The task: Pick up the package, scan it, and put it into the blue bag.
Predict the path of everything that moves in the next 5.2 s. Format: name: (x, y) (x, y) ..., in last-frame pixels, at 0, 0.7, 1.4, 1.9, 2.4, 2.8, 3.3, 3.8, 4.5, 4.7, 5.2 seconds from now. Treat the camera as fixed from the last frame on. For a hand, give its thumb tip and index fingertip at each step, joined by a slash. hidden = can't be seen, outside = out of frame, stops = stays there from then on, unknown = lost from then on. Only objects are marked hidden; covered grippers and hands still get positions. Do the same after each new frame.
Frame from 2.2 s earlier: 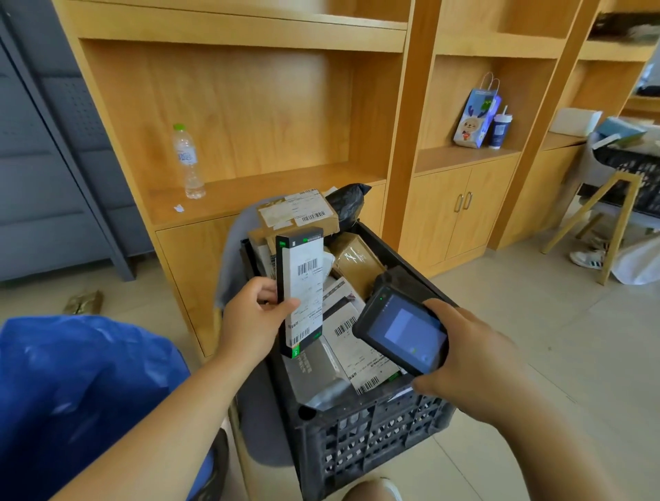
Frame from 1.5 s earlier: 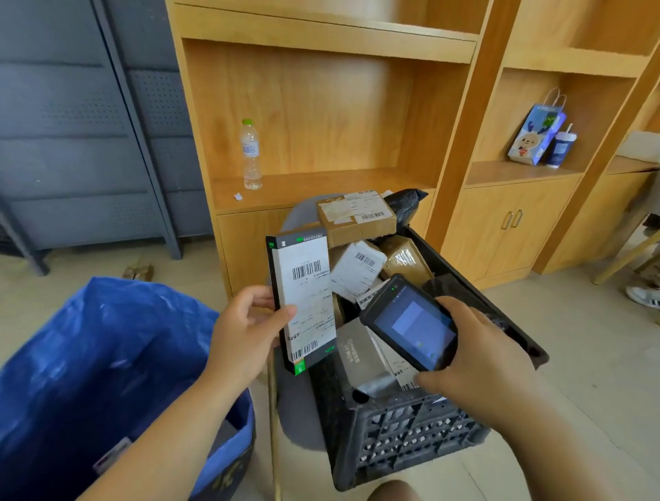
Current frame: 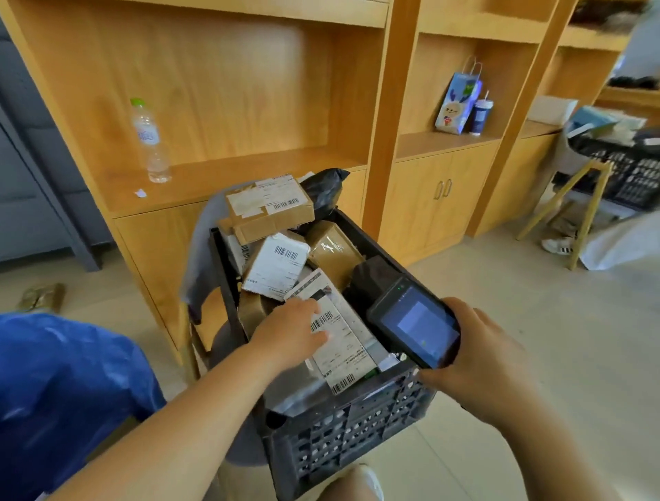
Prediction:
black handheld scanner: (418, 324) (431, 323) (398, 327) (365, 347) (288, 340) (192, 367) (314, 329) (405, 311) (416, 302) (422, 300) (430, 302)
slim black and green box: (336, 343) (336, 337) (287, 271) (265, 267) (176, 322) (30, 471) hidden hidden hidden hidden hidden
white box with red-marked label: (322, 291) (322, 291) (322, 291) (322, 291) (322, 291) (322, 291) (322, 291) (322, 291) (345, 341) (347, 348) (337, 342)
left hand: (330, 328)/(321, 303) (332, 294)/(324, 281) (254, 295)/(242, 286) (236, 309)/(219, 306) (116, 378)/(105, 370) outside (178, 369)/(176, 368) (315, 324)/(305, 304) (346, 336)/(325, 277) (354, 333)/(334, 297) (348, 307)/(334, 297)
right hand: (417, 375)/(435, 303) (429, 370)/(449, 304) (397, 382)/(421, 301) (370, 401)/(382, 313) (286, 403)/(306, 310) (202, 433)/(210, 333) (313, 387)/(333, 300) (406, 357)/(422, 291) (414, 341)/(430, 285) (418, 340)/(437, 283) (428, 344)/(449, 284)

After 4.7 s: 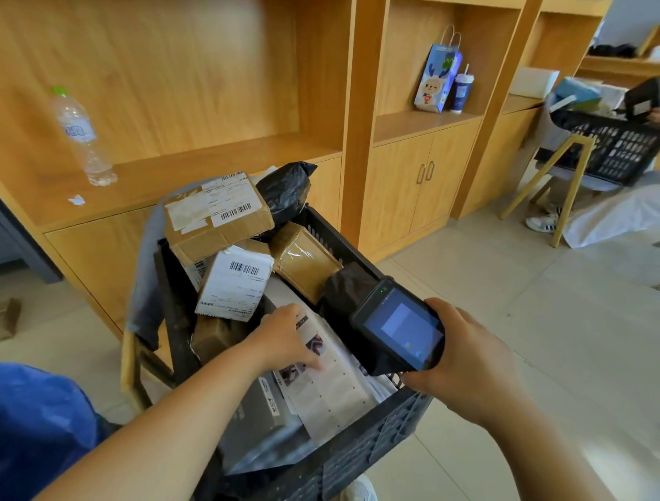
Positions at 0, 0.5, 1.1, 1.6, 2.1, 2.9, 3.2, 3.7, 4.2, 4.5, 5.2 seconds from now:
black handheld scanner: (402, 325) (412, 331) (401, 344) (391, 351) (369, 367) (298, 379) (146, 423) (125, 441) (312, 358) (355, 306) (345, 286)
white box with red-marked label: (322, 374) (309, 402) (253, 442) (261, 406) (196, 363) outside outside hidden hidden hidden hidden
flat brown cardboard box: (218, 215) (218, 215) (218, 215) (218, 215) (218, 215) (218, 215) (218, 215) (218, 215) (218, 215) (216, 217) (233, 217)
left hand: (326, 360)/(305, 314) (314, 340)/(298, 324) (271, 371)/(269, 364) (246, 341)/(227, 335) (220, 341)/(180, 286) (106, 408)/(21, 350) outside outside (178, 375)/(168, 373) (191, 241)/(172, 251) (204, 246)/(200, 233)
right hand: (400, 379)/(420, 303) (411, 387)/(433, 307) (398, 412)/(421, 326) (387, 416)/(412, 325) (374, 434)/(388, 326) (303, 461)/(325, 332) outside/(171, 372) outside/(148, 396) (314, 441)/(337, 321) (358, 369)/(373, 280) (343, 338)/(363, 255)

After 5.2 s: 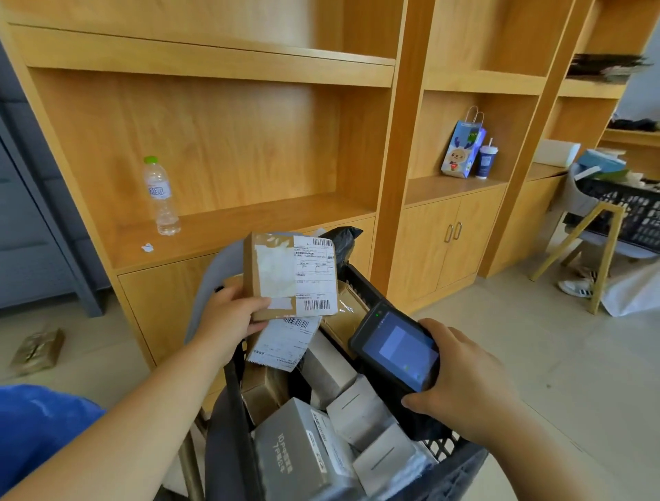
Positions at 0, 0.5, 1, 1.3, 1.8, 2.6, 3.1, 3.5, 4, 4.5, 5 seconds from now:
black handheld scanner: (398, 347) (392, 403) (383, 430) (344, 417) (193, 464) (354, 401) (391, 339) (384, 345) (389, 359) (412, 361) (433, 397)
flat brown cardboard box: (292, 275) (252, 318) (237, 337) (194, 359) outside hidden hidden hidden hidden hidden hidden
small brown box with large white label: (284, 340) (284, 340) (284, 340) (284, 340) (284, 340) (284, 340) (286, 329) (292, 328) (307, 347) (308, 366) (334, 405)
left hand: (268, 300)/(264, 288) (239, 362)/(207, 331) (220, 386)/(186, 351) (157, 414)/(142, 388) outside (231, 392)/(226, 397) (285, 326)/(278, 285) (277, 339)/(290, 303) (292, 366)/(301, 331) (315, 347)/(291, 303) (329, 413)/(321, 341)
right hand: (398, 399)/(414, 319) (400, 466)/(411, 373) (394, 499)/(401, 384) (349, 492)/(367, 376) outside/(217, 428) (355, 468)/(373, 366) (394, 383)/(405, 312) (388, 388)/(397, 320) (391, 409)/(405, 336) (414, 414)/(431, 337) (435, 461)/(454, 369)

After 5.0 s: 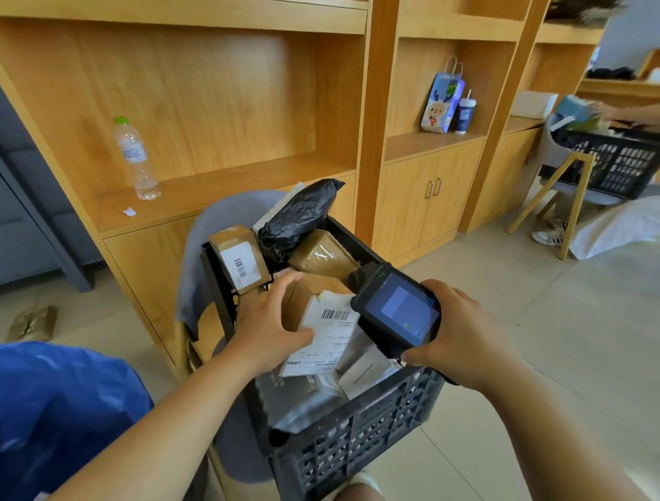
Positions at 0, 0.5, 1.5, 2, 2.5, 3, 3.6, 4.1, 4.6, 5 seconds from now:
black handheld scanner: (399, 307) (402, 320) (243, 345) (246, 358) (372, 319) (413, 326) (414, 332) (408, 321) (397, 301) (407, 318)
small brown box with large white label: (317, 323) (286, 304) (58, 436) hidden hidden hidden hidden hidden hidden hidden
gray box: (297, 398) (297, 398) (297, 398) (297, 398) (297, 398) (300, 392) (306, 389) (291, 370) (308, 277) (333, 332)
left hand: (312, 329)/(302, 272) (294, 299)/(258, 254) (41, 445)/outside (80, 469)/(70, 471) (260, 341)/(252, 336) (321, 368)/(290, 343) (330, 344)/(313, 350) (321, 313)/(304, 319) (288, 246)/(288, 241) (329, 353)/(311, 309)
right hand: (400, 353)/(418, 284) (412, 370)/(419, 294) (251, 408)/(262, 316) (251, 421)/(261, 325) (372, 377)/(389, 294) (414, 374)/(430, 305) (418, 379)/(432, 312) (410, 369)/(425, 301) (397, 353)/(416, 286) (406, 369)/(427, 297)

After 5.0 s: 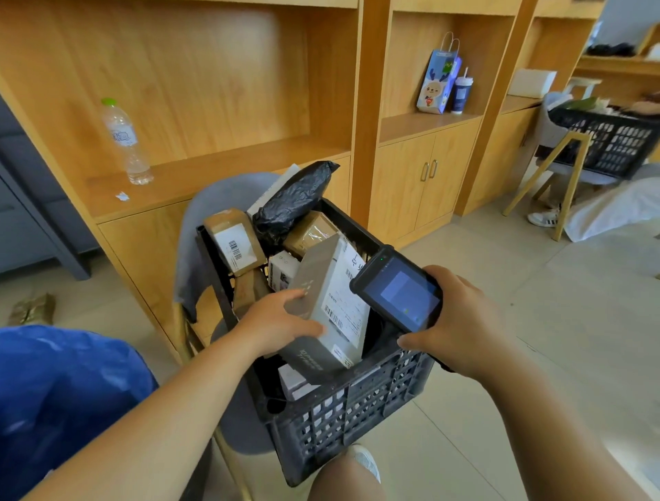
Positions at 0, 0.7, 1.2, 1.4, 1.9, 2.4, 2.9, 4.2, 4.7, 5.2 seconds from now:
black handheld scanner: (399, 290) (402, 295) (378, 291) (309, 292) (155, 346) (257, 322) (337, 265) (335, 243) (347, 293) (353, 304)
gray box: (328, 307) (291, 256) (259, 255) (179, 275) outside hidden hidden hidden hidden hidden
oblong brown box with barcode sticker: (235, 241) (235, 241) (235, 241) (235, 241) (235, 241) (235, 241) (235, 241) (239, 248) (243, 258) (236, 260)
left hand: (324, 327)/(307, 286) (275, 311)/(255, 261) (246, 313)/(220, 266) (152, 360)/(127, 303) outside (114, 408)/(107, 410) (228, 282)/(221, 281) (234, 247)/(211, 209) (241, 262)/(199, 243) (234, 269)/(190, 247)
right hand: (398, 338)/(419, 270) (408, 338)/(421, 276) (377, 343)/(400, 265) (310, 350)/(327, 268) (167, 410)/(176, 314) (260, 380)/(272, 296) (337, 312)/(354, 242) (333, 279)/(353, 221) (351, 335)/(365, 269) (361, 350)/(371, 276)

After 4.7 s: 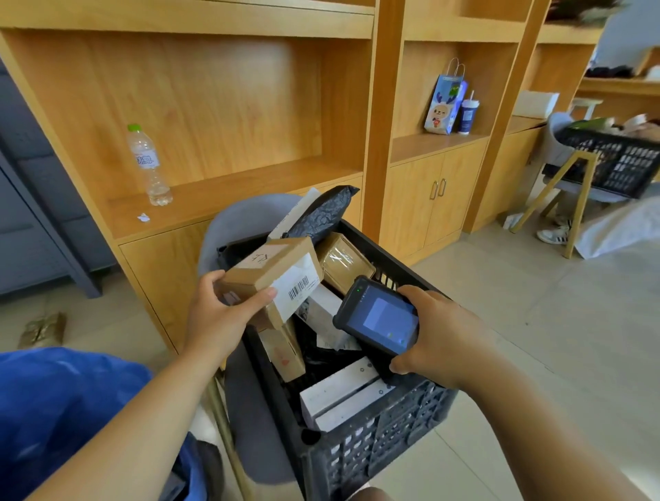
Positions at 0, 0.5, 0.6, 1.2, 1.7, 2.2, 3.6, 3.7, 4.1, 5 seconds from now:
black handheld scanner: (379, 318) (388, 330) (386, 327) (270, 347) (256, 362) (362, 298) (356, 236) (357, 237) (379, 244) (420, 306)
oblong brown box with barcode sticker: (271, 282) (266, 284) (263, 286) (108, 434) hidden hidden hidden hidden hidden hidden
white box with red-marked label: (294, 213) (294, 213) (294, 213) (294, 213) (294, 213) (294, 213) (295, 217) (294, 217) (300, 225) (339, 369)
left hand: (271, 287)/(228, 267) (266, 294)/(221, 272) (260, 295)/(215, 273) (67, 466)/(27, 427) (98, 481)/(86, 480) (256, 317)/(250, 320) (282, 242)/(277, 226) (276, 239)/(271, 221) (262, 253)/(271, 230) (332, 358)/(326, 340)
right hand: (387, 363)/(396, 294) (399, 379)/(404, 301) (395, 377)/(406, 301) (279, 406)/(288, 317) (264, 422)/(271, 330) (365, 349)/(379, 273) (358, 267)/(369, 217) (358, 267)/(370, 217) (379, 283)/(395, 228) (420, 355)/(439, 287)

